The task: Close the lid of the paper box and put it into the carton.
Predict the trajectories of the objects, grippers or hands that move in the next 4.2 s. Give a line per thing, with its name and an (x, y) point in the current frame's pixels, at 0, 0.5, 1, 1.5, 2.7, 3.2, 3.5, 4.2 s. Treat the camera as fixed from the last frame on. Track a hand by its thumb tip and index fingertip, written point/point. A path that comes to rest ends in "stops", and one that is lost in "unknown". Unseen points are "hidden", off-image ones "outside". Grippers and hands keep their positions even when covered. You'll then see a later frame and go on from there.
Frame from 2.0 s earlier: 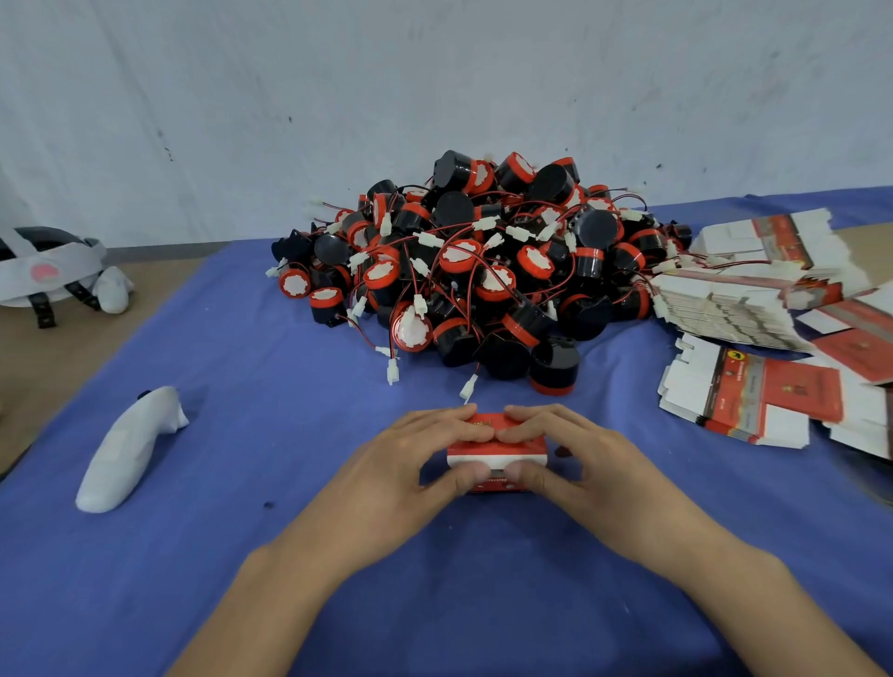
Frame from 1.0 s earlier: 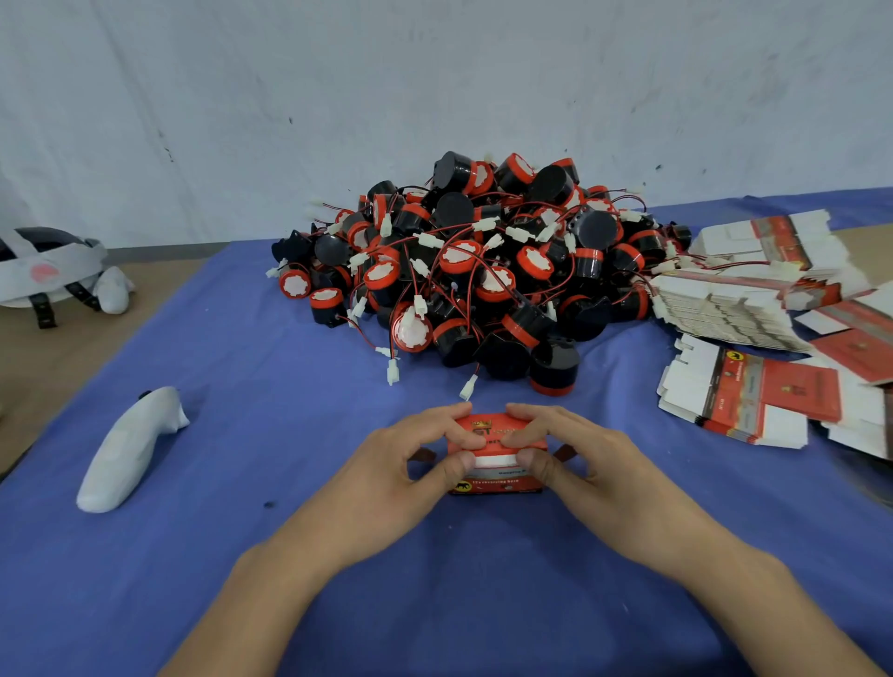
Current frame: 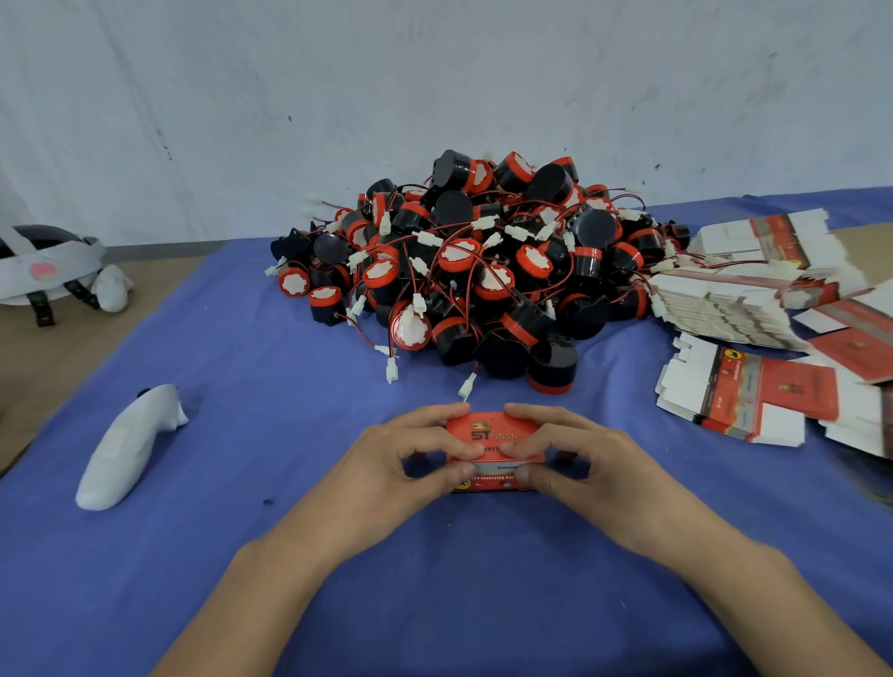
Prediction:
red and white paper box: (495, 451) (487, 448) (497, 404) (509, 404) (513, 405) (519, 401) (523, 398) (536, 393)
left hand: (475, 469)/(489, 457) (461, 400)/(473, 389) (485, 366)/(494, 376) (490, 354)/(505, 376) (471, 354)/(503, 370) (481, 343)/(507, 366) (522, 358)/(524, 364) (481, 348)/(525, 355)
right hand: (514, 476)/(507, 462) (515, 432)/(499, 415) (500, 373)/(487, 388) (535, 359)/(517, 394) (548, 362)/(500, 381) (541, 351)/(506, 379) (537, 352)/(518, 387) (587, 353)/(531, 362)

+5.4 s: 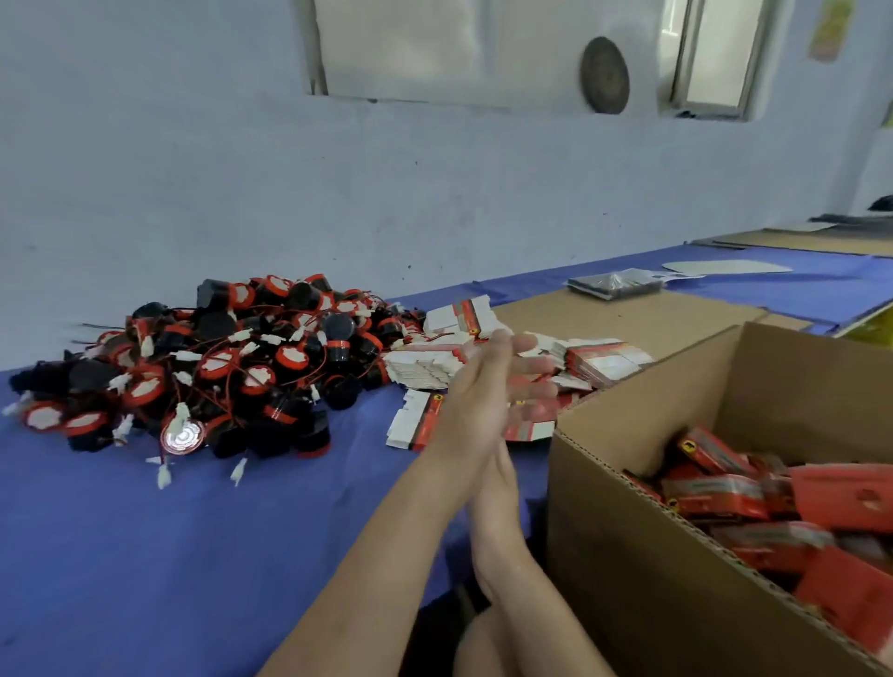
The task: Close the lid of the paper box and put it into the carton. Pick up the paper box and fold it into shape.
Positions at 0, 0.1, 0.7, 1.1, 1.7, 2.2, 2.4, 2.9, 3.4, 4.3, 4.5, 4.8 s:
red and white paper box: (426, 420) (426, 420) (426, 420) (426, 420) (437, 420) (383, 401) (366, 407) (306, 423) (283, 433) (243, 447) (238, 447) (222, 443)
black and red round headlamp with wire: (310, 434) (310, 434) (310, 434) (296, 440) (266, 439) (266, 439) (266, 439) hidden hidden hidden hidden hidden
left hand: (501, 327)/(538, 343) (416, 367)/(448, 372) (203, 453)/(209, 442) (216, 462)/(217, 448) (248, 463)/(249, 444) (275, 440)/(276, 422) (281, 441)/(259, 407) (282, 440)/(276, 426) (261, 458)/(257, 435) (274, 450)/(213, 406) (278, 456)/(224, 410) (236, 439)/(221, 415)

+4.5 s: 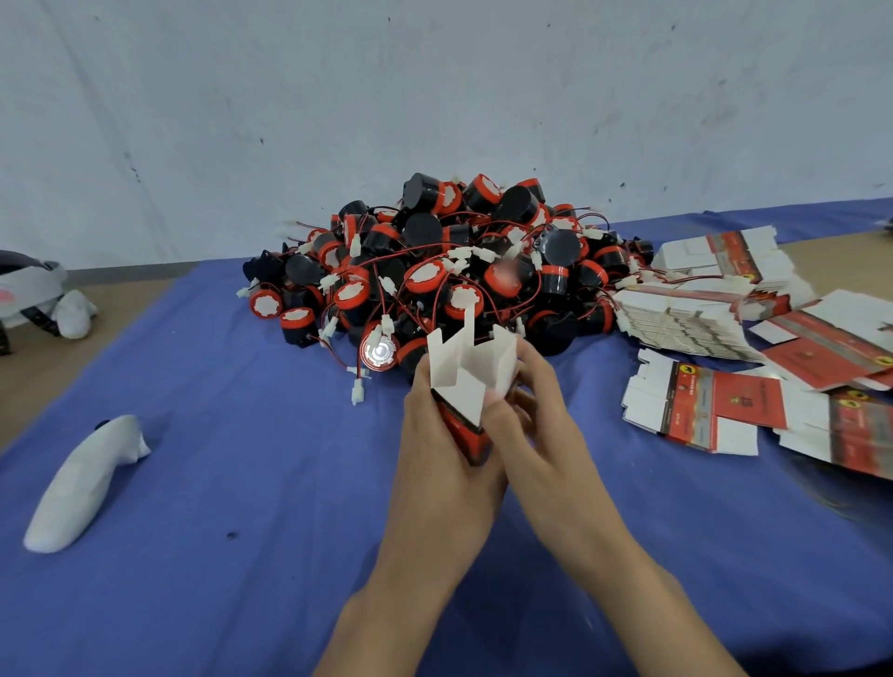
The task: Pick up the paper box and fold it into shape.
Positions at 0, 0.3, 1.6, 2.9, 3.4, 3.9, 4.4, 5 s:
red and white paper box: (472, 394) (453, 384) (501, 407) (512, 416) (483, 438) (473, 453) stops
left hand: (524, 420)/(457, 339) (479, 387)/(455, 346) (488, 390)/(465, 354) (497, 401)/(480, 348) (480, 392)/(475, 359) (468, 428)/(475, 387) (453, 427)/(478, 384) (451, 430)/(478, 408)
right hand: (487, 393)/(492, 330) (548, 350)/(505, 321) (532, 371)/(513, 324) (542, 368)/(502, 366) (505, 387)/(467, 393) (478, 420)/(463, 365) (464, 428)/(453, 363) (463, 432)/(460, 391)

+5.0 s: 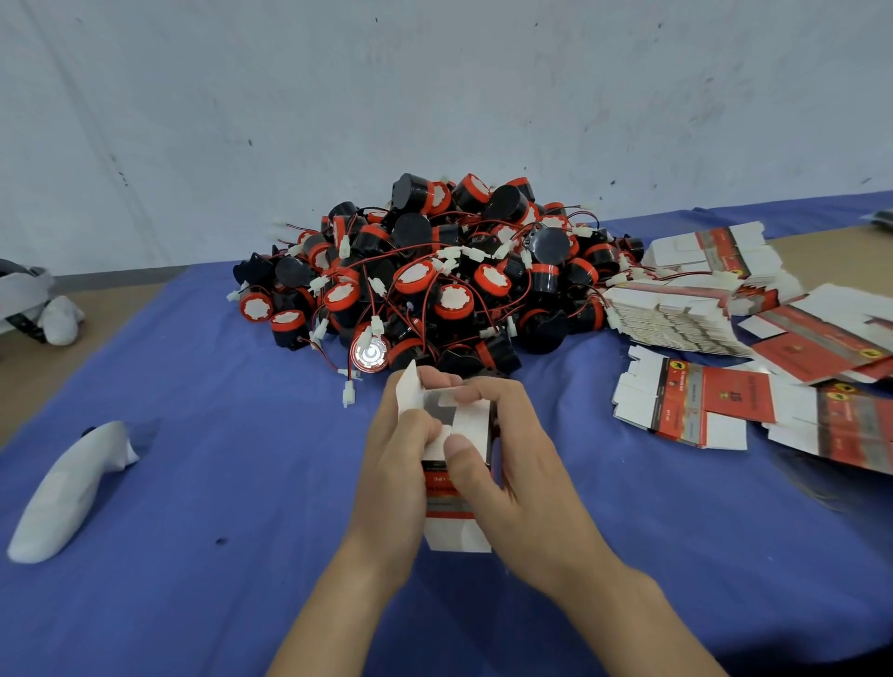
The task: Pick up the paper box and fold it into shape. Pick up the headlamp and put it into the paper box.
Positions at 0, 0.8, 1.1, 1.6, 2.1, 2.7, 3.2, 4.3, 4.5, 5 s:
red and white paper box: (452, 455) (478, 443) (477, 444) (491, 452) (491, 444) (503, 437) (462, 399) (606, 406) (550, 405) (550, 405)
black and red round headlamp with wire: hidden hidden hidden (470, 384) (470, 384) (470, 384) hidden (490, 394) (479, 395) (311, 369)
left hand: (438, 430)/(465, 408) (469, 421)/(483, 356) (467, 420)/(481, 359) (488, 410)/(502, 390) (501, 432)/(491, 388) (483, 405)/(525, 403) (477, 425)/(479, 417) (503, 406)/(466, 365) (494, 389)/(465, 361) (276, 357)/(306, 364)
right hand: (449, 433)/(447, 392) (492, 417)/(476, 383) (495, 423)/(477, 385) (489, 450)/(489, 384) (458, 472)/(479, 362) (498, 441)/(505, 347) (508, 438)/(495, 366) (625, 386)/(651, 328) (604, 399)/(628, 352) (631, 355)/(659, 299)

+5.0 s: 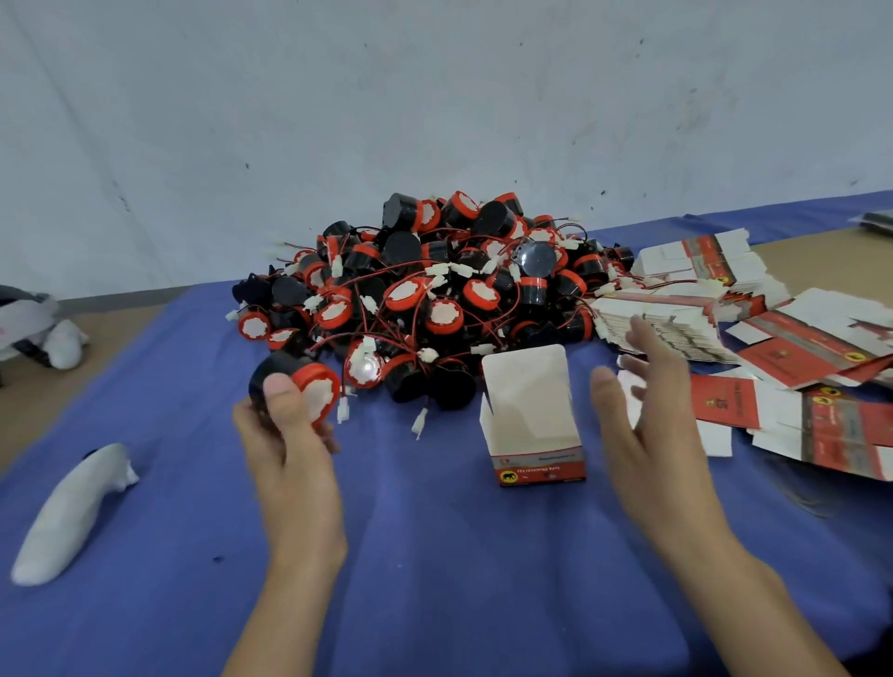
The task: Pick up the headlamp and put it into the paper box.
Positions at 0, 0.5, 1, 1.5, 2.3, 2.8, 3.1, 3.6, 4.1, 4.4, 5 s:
red and white paper box: (534, 429) (534, 429) (534, 429) (534, 429) (534, 429) (534, 429) (534, 429) (506, 435) (474, 484) (458, 496) (453, 491)
black and red round headlamp with wire: (296, 391) (446, 446) (493, 398) (490, 418) (526, 527) (503, 483) (462, 446) (452, 442) (442, 452) (452, 467) (468, 475)
left hand: (263, 380)/(294, 385) (466, 482)/(408, 387) (475, 461)/(473, 428) (457, 463)/(458, 454) (489, 534)/(513, 467) (477, 497)/(488, 455) (434, 460)/(438, 430) (427, 456)/(435, 430) (407, 470)/(420, 438) (414, 483)/(427, 453) (442, 460)/(461, 447)
right hand: (606, 368)/(634, 312) (453, 474)/(444, 386) (480, 408)/(472, 370) (499, 413)/(486, 360) (487, 474)/(473, 491) (533, 402)/(470, 448) (627, 356)/(582, 362) (515, 471)/(506, 410) (495, 504)/(473, 421) (480, 517)/(460, 430) (464, 513)/(446, 445)

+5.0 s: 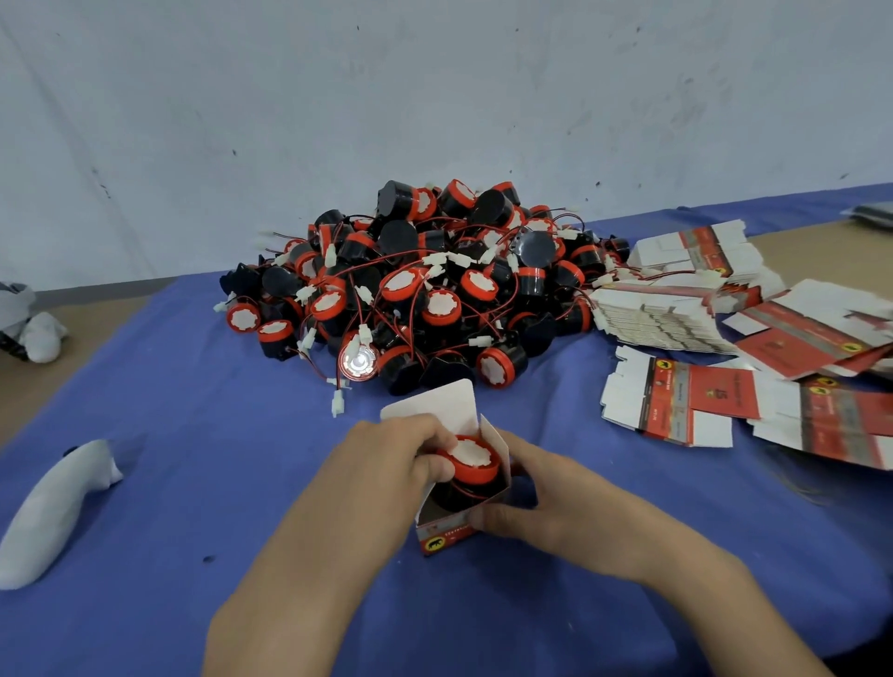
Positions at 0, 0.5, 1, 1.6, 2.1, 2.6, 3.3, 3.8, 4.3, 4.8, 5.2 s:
red and white paper box: (455, 486) (466, 496) (454, 491) (442, 487) (439, 490) (437, 487) (441, 481) (441, 479) (437, 482) (439, 483) (443, 486)
black and red round headlamp with wire: (470, 469) (478, 478) (467, 489) (442, 492) (441, 492) (442, 491) (445, 483) (445, 482) (438, 486) (436, 500) (436, 500)
left hand: (442, 454)/(461, 441) (439, 460)/(447, 448) (479, 470)/(488, 448) (427, 451)/(425, 442) (410, 448)/(396, 482) (397, 456)/(388, 503) (414, 457)/(406, 481) (414, 440)/(403, 467) (370, 429)/(398, 428) (388, 442)/(414, 446) (421, 457)/(430, 455)
right hand: (465, 508)/(446, 438) (460, 468)/(452, 448) (441, 490)/(449, 464) (445, 485)/(446, 472) (447, 486)/(448, 468) (447, 482)/(440, 460) (446, 474)/(450, 463) (445, 477)/(447, 457) (441, 479)/(443, 457) (489, 439)/(455, 433) (473, 452)/(454, 427)

